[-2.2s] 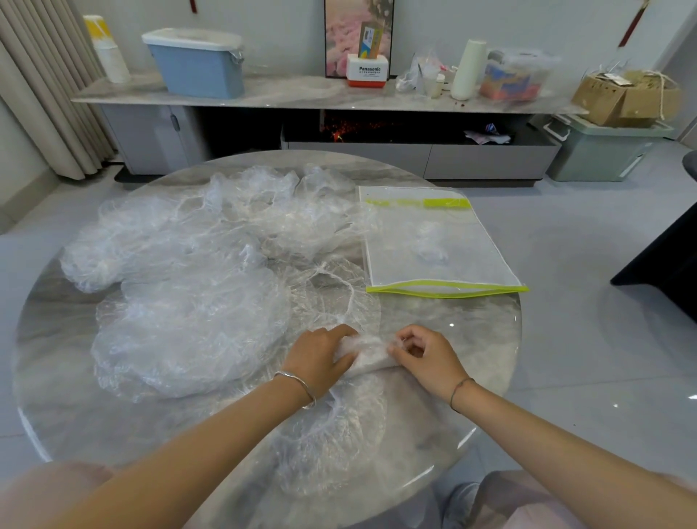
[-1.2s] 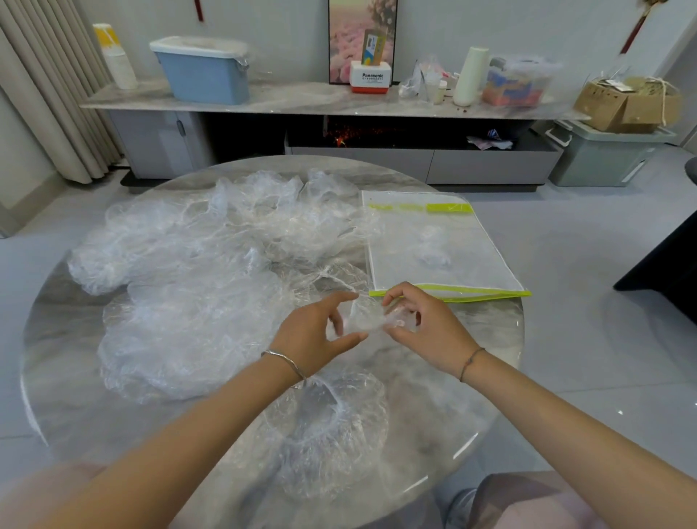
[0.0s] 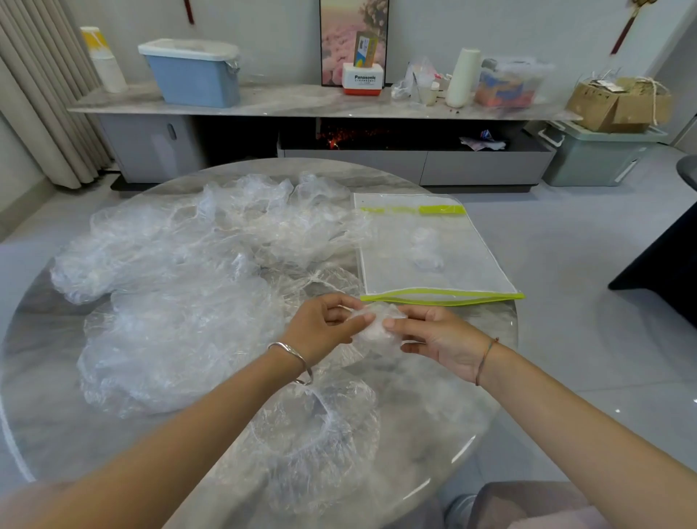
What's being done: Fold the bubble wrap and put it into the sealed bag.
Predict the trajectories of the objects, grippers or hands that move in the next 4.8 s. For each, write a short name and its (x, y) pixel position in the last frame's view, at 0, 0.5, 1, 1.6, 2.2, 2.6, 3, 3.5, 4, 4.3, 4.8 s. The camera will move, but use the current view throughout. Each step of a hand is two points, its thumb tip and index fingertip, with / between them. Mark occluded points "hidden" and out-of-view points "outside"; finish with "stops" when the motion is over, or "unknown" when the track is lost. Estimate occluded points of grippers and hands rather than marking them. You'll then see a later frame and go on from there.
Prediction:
clear zip bag with green seal: (428, 250) (428, 250) (431, 244) (462, 247) (440, 246) (425, 258) stops
clear plastic wrap piece: (378, 327) (456, 283) (455, 267) (444, 257) (430, 259) (421, 260) stops
clear plastic wrap piece: (316, 442) (316, 442) (316, 442) (316, 442) (316, 442) (316, 442) (363, 381) (339, 382) (350, 361) (351, 351) (360, 366)
left hand: (370, 315)/(366, 310) (402, 297)/(399, 259) (415, 251)/(403, 260) (422, 224)/(423, 221) (402, 250)/(402, 245) (344, 370)/(341, 331) (337, 380)/(339, 334) (312, 363)/(304, 356) (311, 392)/(325, 371) (321, 374)/(317, 371) (320, 360)/(318, 328)
right hand: (382, 325)/(375, 314) (465, 285)/(468, 279) (465, 271)/(473, 265) (422, 273)/(418, 261) (406, 293)/(401, 282) (347, 375)/(363, 371) (389, 337)/(393, 335) (349, 461)/(335, 411) (373, 399)/(354, 363) (375, 360)/(374, 372) (397, 347)/(401, 324)

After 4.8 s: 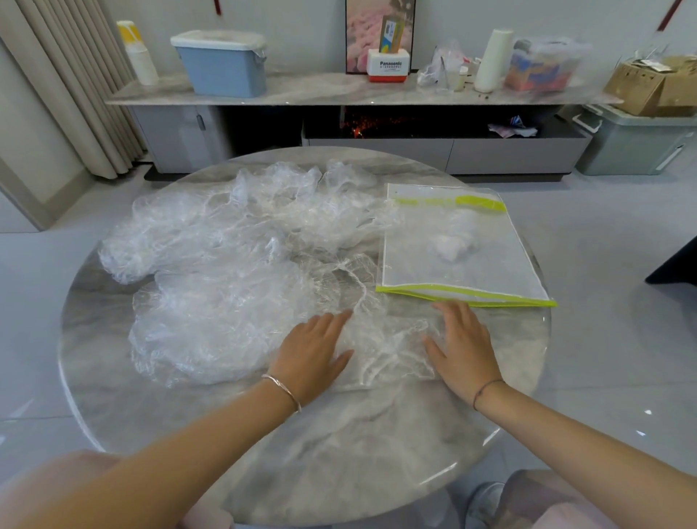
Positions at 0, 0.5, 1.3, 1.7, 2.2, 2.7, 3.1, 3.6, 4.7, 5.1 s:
left hand: (351, 341)/(349, 311) (377, 380)/(382, 335) (383, 415)/(382, 349) (373, 360)/(363, 356) (385, 368)/(385, 331) (383, 398)/(390, 343) (369, 368)/(368, 371) (375, 356)/(378, 332) (372, 371)/(381, 351) (360, 388)/(370, 363)
right hand: (427, 332)/(431, 310) (408, 373)/(397, 329) (398, 385)/(388, 381) (422, 351)/(423, 356) (401, 376)/(390, 333) (398, 384)/(394, 332) (407, 376)/(393, 353) (401, 354)/(410, 344) (404, 389)/(391, 363) (394, 359)/(391, 366)

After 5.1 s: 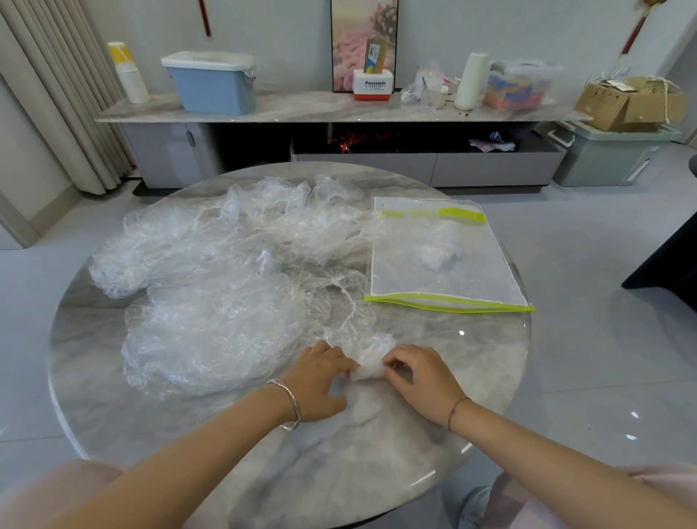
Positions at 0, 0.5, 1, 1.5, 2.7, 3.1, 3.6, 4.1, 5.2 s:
clear zip bag with green seal: (439, 254) (439, 254) (439, 254) (439, 254) (459, 250) (460, 247) (439, 253) stops
clear plastic wrap piece: (372, 356) (374, 359) (381, 315) (467, 274) (435, 253) (437, 248) stops
clear plastic wrap piece: (334, 303) (334, 303) (334, 303) (334, 303) (334, 303) (334, 303) (337, 298) (358, 346) (361, 338)
left hand: (351, 393)/(361, 370) (361, 357)/(353, 374) (378, 307)/(371, 306) (417, 303)/(409, 254) (414, 209)/(425, 205) (421, 229)/(429, 221) (366, 361)/(350, 313) (354, 395)/(361, 357) (360, 357)/(365, 325)
right hand: (383, 365)/(381, 372) (377, 353)/(395, 342) (391, 318)/(400, 306) (467, 278)/(477, 274) (415, 272)/(410, 262) (421, 264)/(418, 251) (416, 347)/(401, 326) (384, 375)/(367, 363) (377, 361)/(369, 323)

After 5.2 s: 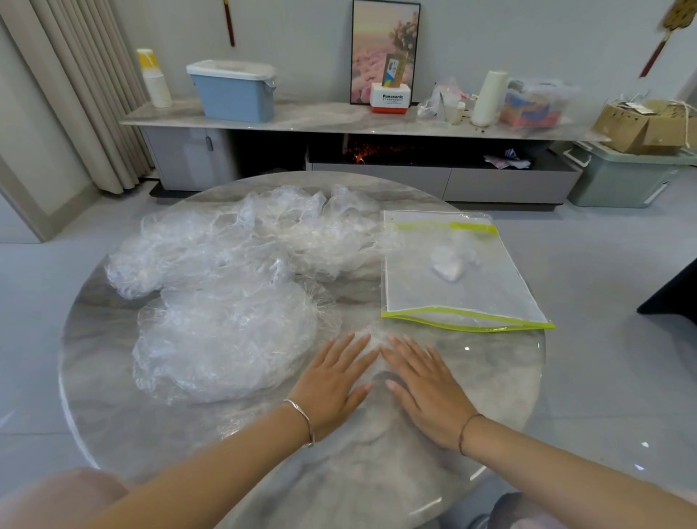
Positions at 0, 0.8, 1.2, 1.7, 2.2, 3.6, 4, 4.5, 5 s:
clear plastic wrap piece: (374, 354) (367, 372) (371, 358) (370, 360) (368, 368) (373, 381) (374, 386) (364, 391) (363, 374)
left hand: (370, 373)/(376, 340) (350, 379)/(364, 353) (368, 411)/(364, 368) (349, 370)/(333, 384) (372, 396)/(371, 350) (380, 430)/(371, 372) (377, 431)/(373, 363) (349, 406)/(366, 375) (354, 400)/(354, 378)
right hand: (388, 379)/(381, 338) (386, 420)/(367, 381) (387, 392)/(378, 395) (383, 360)/(390, 322) (368, 399)/(362, 353) (383, 402)/(375, 362) (390, 414)/(383, 363) (394, 416)/(369, 386) (375, 381)/(379, 392)

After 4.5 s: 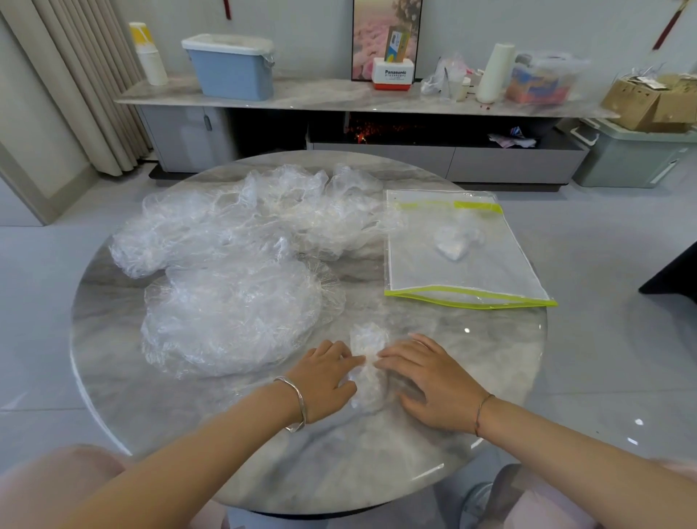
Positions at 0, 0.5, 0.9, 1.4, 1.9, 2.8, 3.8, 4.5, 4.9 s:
clear zip bag with green seal: (458, 248) (458, 248) (458, 248) (458, 248) (458, 248) (477, 255) (458, 255) stops
clear plastic wrap piece: (369, 363) (367, 347) (369, 349) (389, 323) (485, 275) (477, 279) (466, 263) stops
clear plastic wrap piece: hidden hidden hidden hidden hidden hidden hidden (285, 274) (354, 315)
left hand: (354, 378)/(370, 350) (359, 374)/(358, 353) (357, 356)/(349, 334) (378, 302)/(376, 304) (427, 297)/(421, 260) (441, 227)/(449, 225) (289, 278)/(265, 235) (286, 247)/(282, 250) (358, 328)/(355, 326)
right hand: (398, 388)/(373, 361) (379, 356)/(383, 366) (373, 350)/(386, 330) (399, 312)/(395, 307) (493, 275)/(494, 273) (464, 287)/(466, 275) (373, 319)/(369, 314) (361, 285)/(358, 254) (385, 315)/(367, 296)

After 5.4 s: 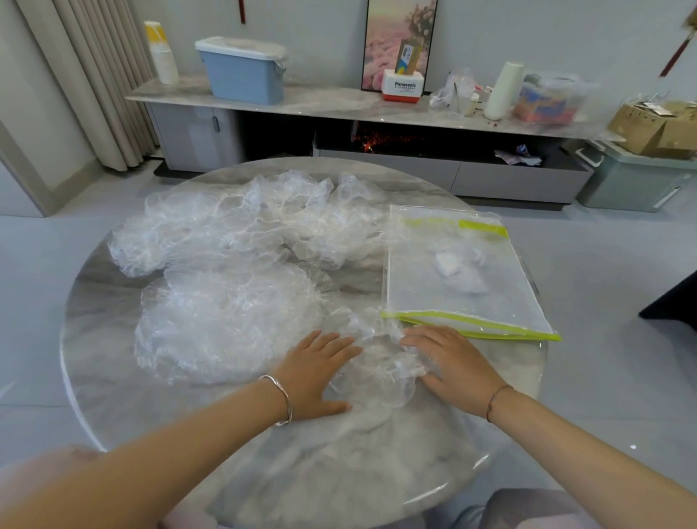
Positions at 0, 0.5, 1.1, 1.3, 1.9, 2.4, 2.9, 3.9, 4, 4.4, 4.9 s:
clear plastic wrap piece: (372, 360) (372, 366) (380, 362) (386, 364) (386, 365) (381, 367) (365, 361) (360, 355) (359, 355) (363, 363) (371, 361)
left hand: (357, 403)/(363, 342) (354, 398)/(347, 374) (348, 372)/(326, 376) (350, 373)/(342, 350) (372, 374)/(365, 357) (371, 385)/(373, 348) (353, 388)/(352, 363) (356, 357)/(340, 333) (358, 356)/(343, 322) (365, 402)/(362, 342) (366, 380)/(369, 340)
right hand: (423, 371)/(399, 345) (410, 358)/(412, 359) (411, 354)/(442, 368) (422, 346)/(445, 369) (400, 352)/(393, 335) (401, 368)/(389, 335) (380, 438)/(364, 378) (371, 350)/(364, 340) (366, 363)/(357, 338) (371, 374)/(363, 335) (375, 385)/(376, 368)

